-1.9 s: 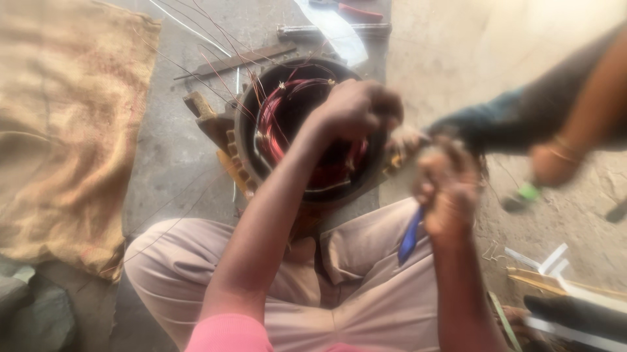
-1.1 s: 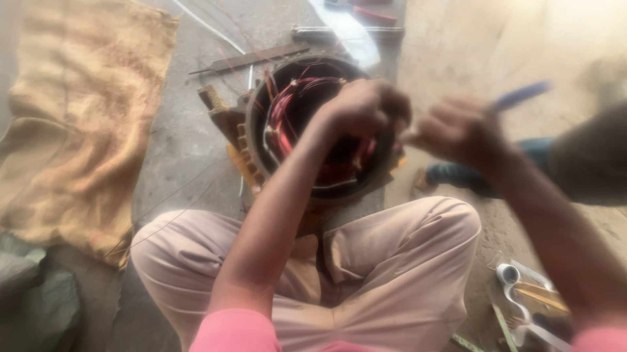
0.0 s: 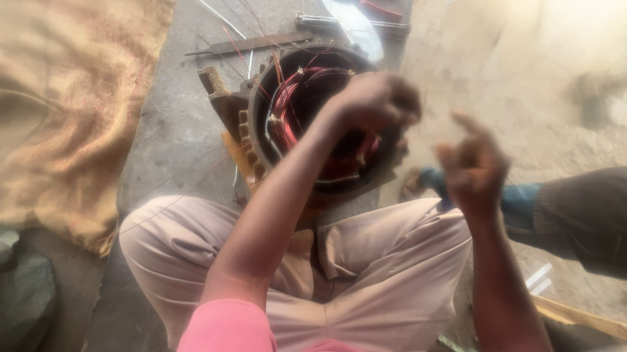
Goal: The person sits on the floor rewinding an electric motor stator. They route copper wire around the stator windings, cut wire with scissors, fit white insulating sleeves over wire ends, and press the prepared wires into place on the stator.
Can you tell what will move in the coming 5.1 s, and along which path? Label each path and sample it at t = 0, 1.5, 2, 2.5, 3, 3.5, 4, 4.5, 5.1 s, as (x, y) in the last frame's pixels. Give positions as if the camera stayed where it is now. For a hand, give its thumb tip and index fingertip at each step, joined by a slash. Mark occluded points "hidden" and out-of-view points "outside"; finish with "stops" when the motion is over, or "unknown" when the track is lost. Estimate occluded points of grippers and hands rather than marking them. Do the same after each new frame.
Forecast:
blue-handled scissors: (453, 191) (542, 160) (454, 200) (437, 188) (529, 142) (537, 149) (478, 172) (438, 219) (487, 153)
right hand: (442, 138)/(454, 116) (458, 168)/(473, 153) (446, 147)/(448, 134) (460, 125)/(447, 144) (445, 153)/(479, 141) (458, 156)/(464, 150) (449, 157)/(456, 148) (464, 158)/(462, 150) (421, 132)/(434, 125)

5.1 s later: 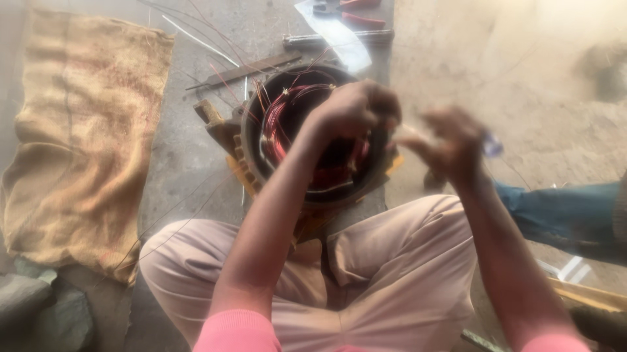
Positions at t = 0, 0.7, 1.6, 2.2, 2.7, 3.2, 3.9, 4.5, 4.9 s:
blue-handled scissors: (475, 144) (456, 187) (444, 163) (464, 140) (420, 186) (411, 197) (472, 156) (524, 74) (519, 72)
copper wire lead: (405, 129) (392, 138) (405, 122) (404, 118) (401, 121) (403, 127) (407, 124) (408, 129) (408, 131)
right hand: (408, 132)/(421, 123) (392, 177)/(392, 152) (412, 124)/(414, 128) (410, 124)/(425, 133) (409, 139)/(408, 121) (414, 139)/(410, 121) (461, 115)/(462, 136) (437, 158)/(480, 126) (438, 154)/(474, 125)

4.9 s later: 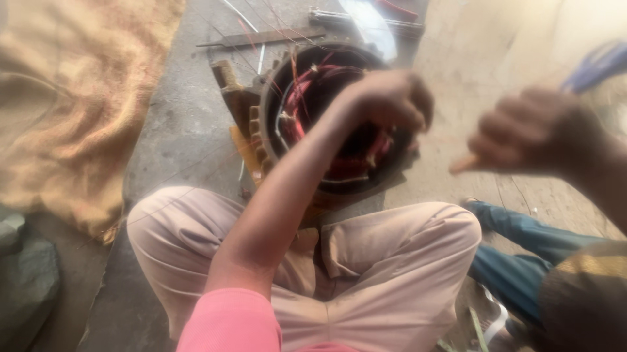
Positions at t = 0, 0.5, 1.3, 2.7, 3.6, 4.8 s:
blue-handled scissors: (563, 93) (536, 184) (421, 199) (555, 121) (472, 188) (450, 169)
right hand: (458, 162)/(502, 140) (467, 167)/(463, 151) (440, 140)/(438, 125) (451, 148)/(481, 152) (457, 130)/(466, 106) (455, 128)/(454, 142)

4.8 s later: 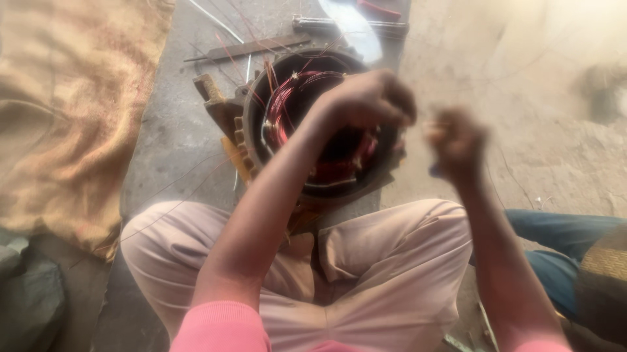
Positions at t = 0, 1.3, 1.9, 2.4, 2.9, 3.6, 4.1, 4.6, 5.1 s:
blue-handled scissors: (441, 164) (447, 212) (471, 165) (505, 92) (501, 156) (468, 128) (446, 156) (445, 170) (505, 156)
copper wire lead: (421, 124) (422, 126) (423, 127) (407, 121) (428, 121) (418, 116) (421, 114) (423, 124) (426, 118)
right hand: (442, 123)/(444, 138) (469, 152)/(461, 145) (449, 132)/(454, 128) (410, 138)/(440, 113) (438, 141)/(458, 116) (427, 116)/(433, 89) (437, 102)/(430, 117) (449, 124)/(446, 135) (480, 113)/(476, 131)

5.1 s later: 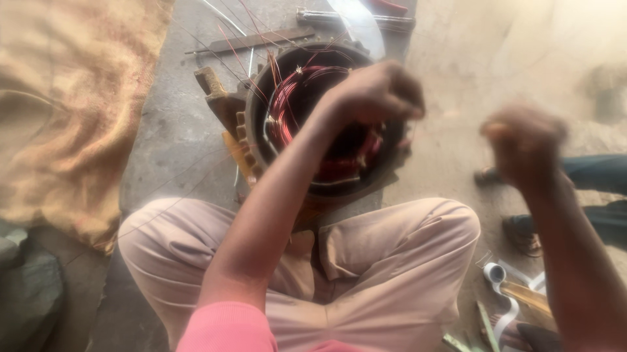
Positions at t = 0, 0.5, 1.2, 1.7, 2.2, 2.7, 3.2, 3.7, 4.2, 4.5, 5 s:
blue-handled scissors: (514, 156) (443, 187) (456, 213) (445, 185) (476, 127) (450, 272) (410, 272) (407, 267) (412, 271) (463, 185) (506, 162)
copper wire lead: (433, 116) (427, 112) (428, 120) (424, 121) (409, 125) (396, 93) (396, 93) (396, 93) (396, 93) (403, 92) (424, 116)
left hand: (414, 112)/(417, 112) (413, 112)/(414, 112) (409, 112)/(411, 118) (404, 114)/(409, 116) (399, 121)/(403, 121) (398, 74)/(397, 76) (364, 71)/(367, 69) (352, 62)/(356, 76) (383, 80)/(389, 77) (401, 102)/(405, 103) (404, 121)/(404, 113)
right hand: (490, 112)/(485, 131) (454, 129)/(450, 110) (471, 153)/(473, 134) (449, 123)/(448, 116) (412, 132)/(424, 123) (506, 229)/(478, 234) (428, 225)/(417, 215) (427, 222)/(412, 210) (421, 229)/(403, 215) (445, 128)/(449, 111) (499, 103)/(481, 129)

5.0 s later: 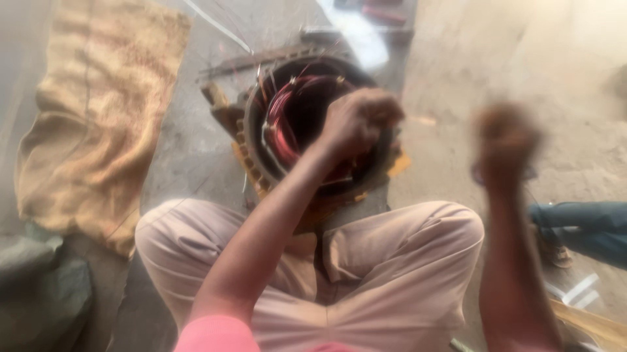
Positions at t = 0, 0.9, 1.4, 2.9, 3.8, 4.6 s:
blue-handled scissors: (502, 161) (594, 216) (470, 276) (425, 263) (487, 262) (483, 262)
copper wire lead: (418, 119) (406, 120) (398, 102) hidden hidden hidden
white insulating sleeve: (260, 79) (260, 79) (260, 79) (260, 79) (260, 79) (238, 111)
left hand: (398, 125)/(397, 118) (391, 120)/(401, 113) (359, 75)/(359, 83) (416, 247)/(416, 217) (219, 174)/(221, 169) (245, 170)/(240, 175)
right hand: (490, 103)/(476, 130) (502, 204)/(529, 205) (422, 244)/(434, 259) (450, 220)/(444, 206) (462, 279)/(468, 249) (460, 274)/(467, 254)

